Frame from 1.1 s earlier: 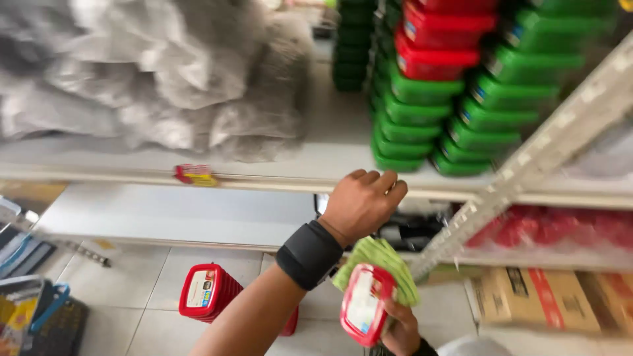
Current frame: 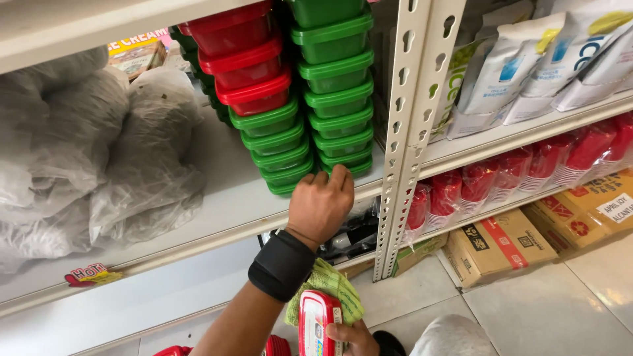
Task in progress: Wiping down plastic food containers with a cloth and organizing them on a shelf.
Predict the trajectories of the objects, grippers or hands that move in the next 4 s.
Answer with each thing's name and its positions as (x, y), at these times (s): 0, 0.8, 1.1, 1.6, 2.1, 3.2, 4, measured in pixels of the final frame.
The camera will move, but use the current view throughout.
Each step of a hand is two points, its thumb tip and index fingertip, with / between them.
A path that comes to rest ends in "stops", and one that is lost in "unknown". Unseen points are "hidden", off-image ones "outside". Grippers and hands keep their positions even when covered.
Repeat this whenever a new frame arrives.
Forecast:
red plastic food container with label: (320, 324) (345, 316) (330, 314) outside outside outside outside
light green cleaning cloth: (329, 287) (359, 275) (341, 289) outside outside hidden outside
left hand: (342, 189)/(342, 180) (348, 270)/(337, 242) (330, 346)/(315, 292) outside/(327, 353) outside outside outside
right hand: (328, 345)/(330, 322) (356, 317)/(345, 274) (325, 339)/(324, 274) outside outside unknown

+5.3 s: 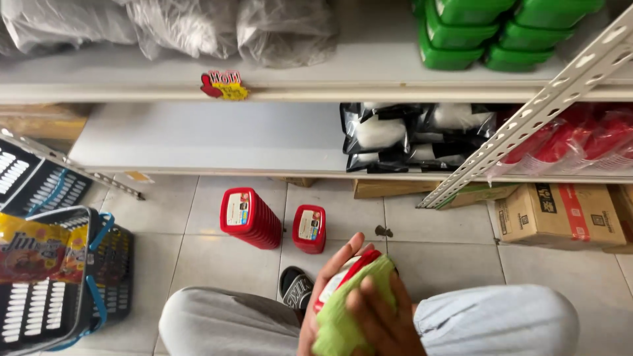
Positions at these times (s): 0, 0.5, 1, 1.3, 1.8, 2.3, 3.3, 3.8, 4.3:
red plastic food container with label: (348, 280) (352, 306) (357, 335) (372, 348) (352, 312) (357, 322) (374, 326) (403, 199) hidden
light green cleaning cloth: hidden hidden outside (387, 309) (389, 312) (402, 342) (408, 337) (469, 295) (434, 323)
left hand: (341, 292)/(349, 244) (384, 334)/(382, 302) (295, 331)/(356, 300) (343, 327)/(369, 302) (306, 289)/(347, 270) (308, 289)/(351, 281) (337, 317)/(367, 288) (419, 248)/(381, 156) (406, 82)/(385, 67)

